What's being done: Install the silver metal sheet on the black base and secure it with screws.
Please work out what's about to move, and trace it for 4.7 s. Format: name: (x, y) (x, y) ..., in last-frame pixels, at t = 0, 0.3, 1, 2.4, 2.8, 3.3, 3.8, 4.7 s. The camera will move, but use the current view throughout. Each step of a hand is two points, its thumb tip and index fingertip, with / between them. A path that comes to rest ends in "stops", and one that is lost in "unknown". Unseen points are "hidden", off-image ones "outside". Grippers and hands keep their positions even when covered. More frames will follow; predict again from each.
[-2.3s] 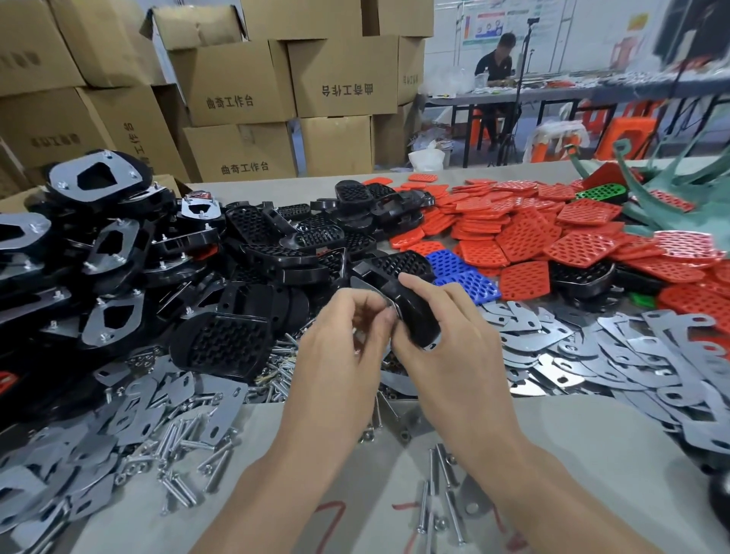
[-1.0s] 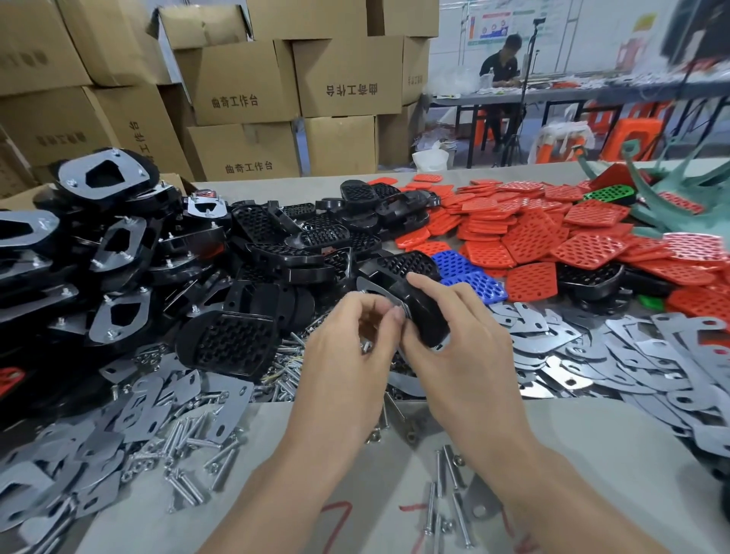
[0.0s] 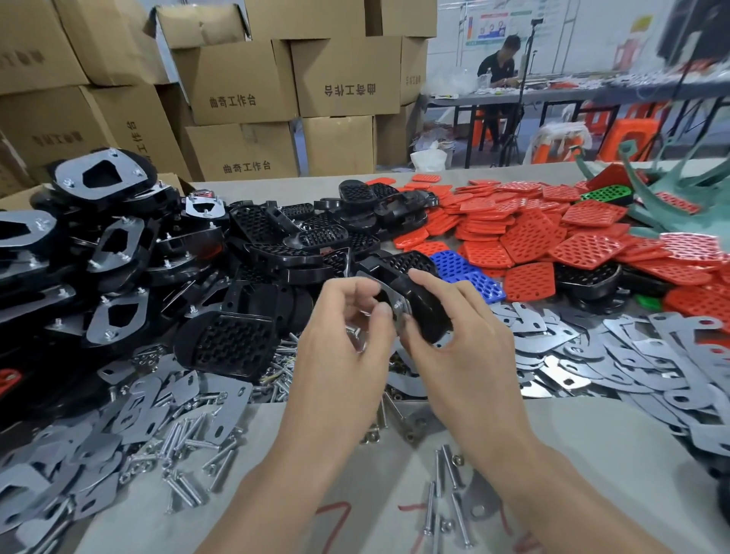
black base with silver metal sheet: (405, 299) (401, 299) (400, 301) (398, 299) (401, 294) (397, 294) (416, 302) (462, 308)
left hand: (385, 306)/(390, 297) (387, 298)/(402, 320) (393, 304)/(398, 317) (394, 306)/(399, 318) (396, 305)/(402, 321) (394, 303)/(400, 318) (380, 302)/(384, 308) (332, 337)/(346, 334)
right hand: (405, 316)/(410, 270) (403, 317)/(407, 272) (399, 319)/(404, 275) (400, 320)/(404, 275) (408, 320)/(408, 272) (405, 318)/(407, 270) (425, 291)/(435, 259) (454, 286)/(431, 287)

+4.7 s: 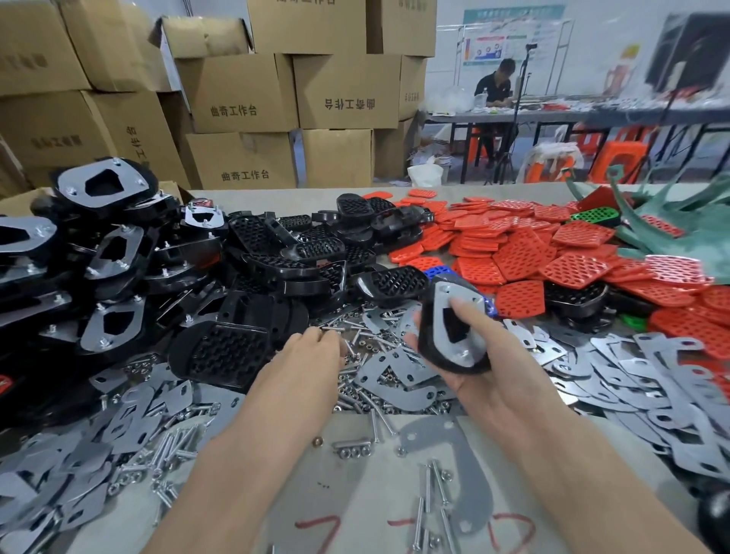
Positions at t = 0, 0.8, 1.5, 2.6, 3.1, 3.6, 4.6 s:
black base with silver metal sheet: (454, 326) (408, 353) (406, 366) (401, 362) (396, 366) (401, 375) (400, 378)
left hand: (326, 350)/(340, 347) (329, 335)/(336, 335) (385, 333)/(400, 313) (382, 332)/(388, 288) (398, 327)/(392, 307) (399, 329)/(413, 337) (379, 318)/(411, 340)
right hand: (446, 303)/(425, 304) (399, 336)/(391, 321) (393, 338)/(373, 311) (397, 345)/(373, 310) (397, 350)/(367, 319) (394, 351)/(367, 322) (392, 355)/(365, 325)

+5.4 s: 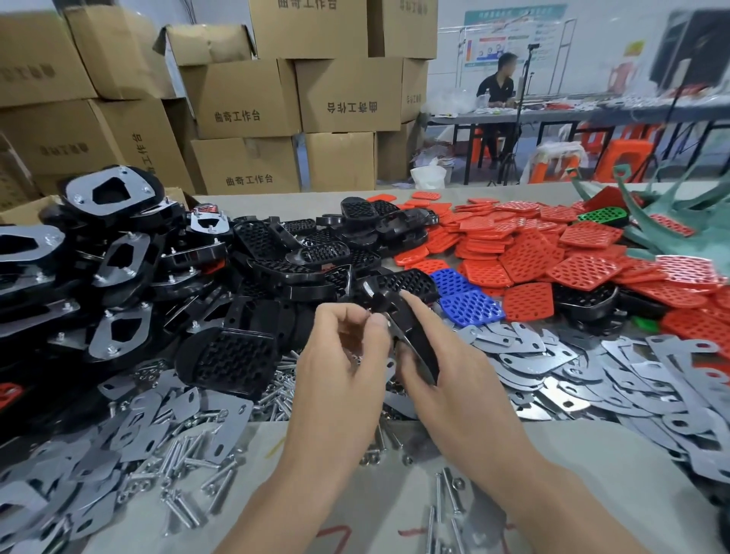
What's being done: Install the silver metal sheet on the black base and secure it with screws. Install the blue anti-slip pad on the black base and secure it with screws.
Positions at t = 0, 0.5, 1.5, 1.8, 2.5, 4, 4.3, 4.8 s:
black base with silver metal sheet: (401, 326) (403, 323) (395, 326) (375, 310) outside (116, 197) hidden hidden
black perforated base: hidden hidden hidden hidden hidden (508, 247) (551, 241) (469, 247)
blue anti-slip pad: (471, 307) (471, 307) (471, 307) (471, 307) (471, 307) (471, 307) (471, 307) (424, 259)
left hand: (381, 314)/(379, 323) (380, 310)/(402, 342) (382, 341)/(375, 345) (354, 288)/(345, 276) outside (407, 234)/(410, 227) (487, 283)/(463, 275) (421, 240)/(424, 240)
right hand: (394, 348)/(391, 288) (400, 352)/(399, 292) (391, 359)/(378, 298) (374, 315)/(361, 276) (165, 168)/(179, 143) (510, 242)/(504, 242) (535, 254)/(547, 240) (461, 272)/(466, 243)

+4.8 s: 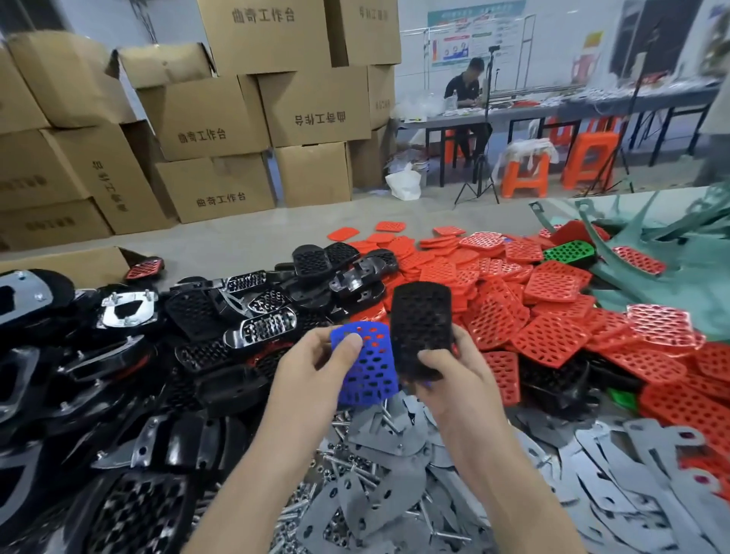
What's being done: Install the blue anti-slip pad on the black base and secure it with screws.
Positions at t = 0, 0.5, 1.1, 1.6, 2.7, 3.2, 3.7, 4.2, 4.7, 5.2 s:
black perforated base: (421, 330) (372, 355) (374, 355) (353, 366) (361, 368) (364, 377) (367, 374) (379, 371) (384, 379) (373, 359)
blue anti-slip pad: (365, 363) (337, 353) (336, 318) (344, 348) (353, 351) (357, 362) (359, 360) (373, 356) (379, 365) (369, 346)
left hand: (361, 336)/(366, 334) (325, 332)/(333, 335) (329, 291)/(330, 297) (333, 325)/(337, 318) (340, 331)/(349, 326) (319, 322)/(361, 338) (337, 339)/(366, 347) (346, 331)/(377, 345) (366, 338)/(379, 346) (355, 346)/(375, 345)
right hand: (414, 359)/(417, 326) (367, 393)/(362, 347) (371, 385)/(366, 340) (360, 393)/(354, 347) (357, 373)/(353, 344) (355, 366)/(351, 348) (356, 365)/(348, 352) (366, 360)/(364, 354) (386, 343)/(367, 344) (386, 357)/(375, 345)

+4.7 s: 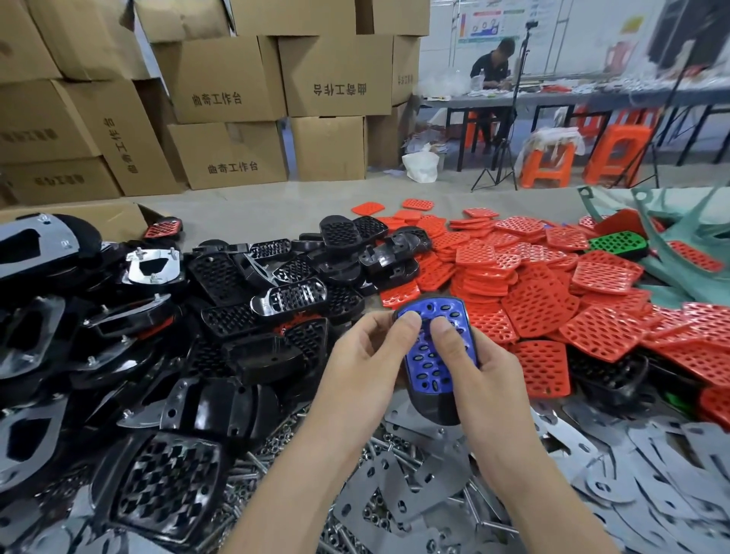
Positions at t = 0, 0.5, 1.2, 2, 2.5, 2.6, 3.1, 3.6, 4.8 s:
black perforated base: (436, 360) (417, 338) (420, 317) (421, 319) (454, 306) (459, 308) (459, 313) (448, 312) (411, 319)
blue anti-slip pad: (435, 345) (416, 324) (419, 302) (421, 304) (457, 293) (461, 296) (460, 300) (448, 300) (408, 309)
silver screw: hidden hidden hidden hidden hidden hidden hidden (412, 326) (403, 352)
left hand: (417, 315)/(428, 325) (400, 323)/(420, 324) (399, 329)/(425, 307) (386, 326)/(426, 310) (371, 386)/(372, 415) (368, 413)/(377, 425) (341, 437)/(358, 439) (402, 320)/(420, 323) (400, 337)/(370, 335)
right hand: (444, 322)/(418, 321) (431, 337)/(419, 323) (437, 336)/(419, 305) (441, 337)/(416, 303) (468, 325)/(454, 294) (470, 326)/(455, 299) (467, 331)/(455, 304) (431, 345)/(450, 293) (403, 351)/(415, 296)

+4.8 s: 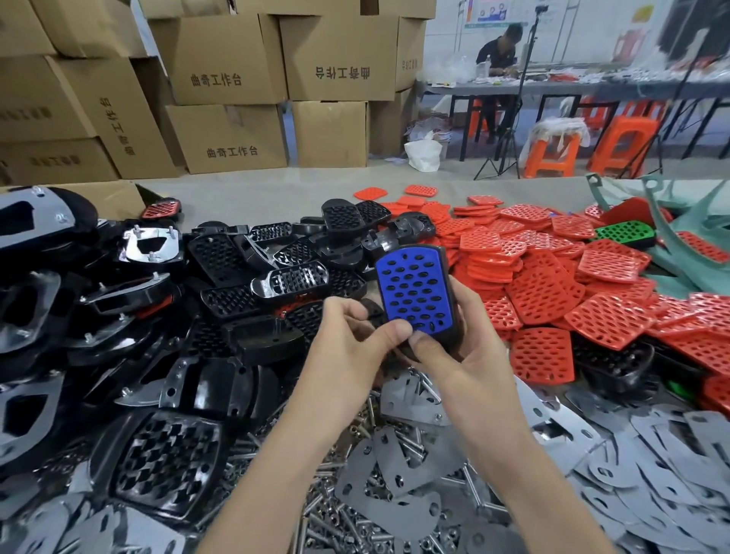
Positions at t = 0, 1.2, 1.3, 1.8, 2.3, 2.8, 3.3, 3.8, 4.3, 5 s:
black perforated base: (417, 300) (439, 327) (445, 328) (436, 330) (420, 333) (402, 349) (451, 327) (444, 334) (439, 345) (427, 340)
blue anti-slip pad: (414, 290) (433, 316) (440, 318) (425, 310) (406, 312) (387, 336) (445, 319) (435, 326) (425, 338) (417, 335)
silver screw: (408, 335) hidden hidden hidden hidden hidden (452, 355) (448, 363) (438, 377) (432, 376)
silver screw: hidden (355, 378) (374, 355) (444, 341) hidden hidden hidden (476, 333) (463, 338) hidden
silver screw: hidden hidden hidden hidden hidden hidden hidden (380, 325) (380, 307) hidden
left hand: (405, 319)/(375, 317) (353, 379)/(342, 391) (360, 342)/(364, 345) (430, 339)/(441, 337) (433, 344)/(419, 331) (428, 348)/(364, 372) (372, 393)/(368, 395) (379, 334)/(383, 327) (384, 306)/(378, 314) (382, 297)/(401, 300)
right hand: (408, 334)/(423, 277) (433, 347)/(455, 304) (439, 347)/(462, 303) (425, 361)/(446, 304) (414, 366)/(420, 307) (416, 380)/(399, 321) (476, 329)/(466, 299) (448, 335)/(459, 304) (430, 340)/(440, 309) (446, 335)/(431, 301)

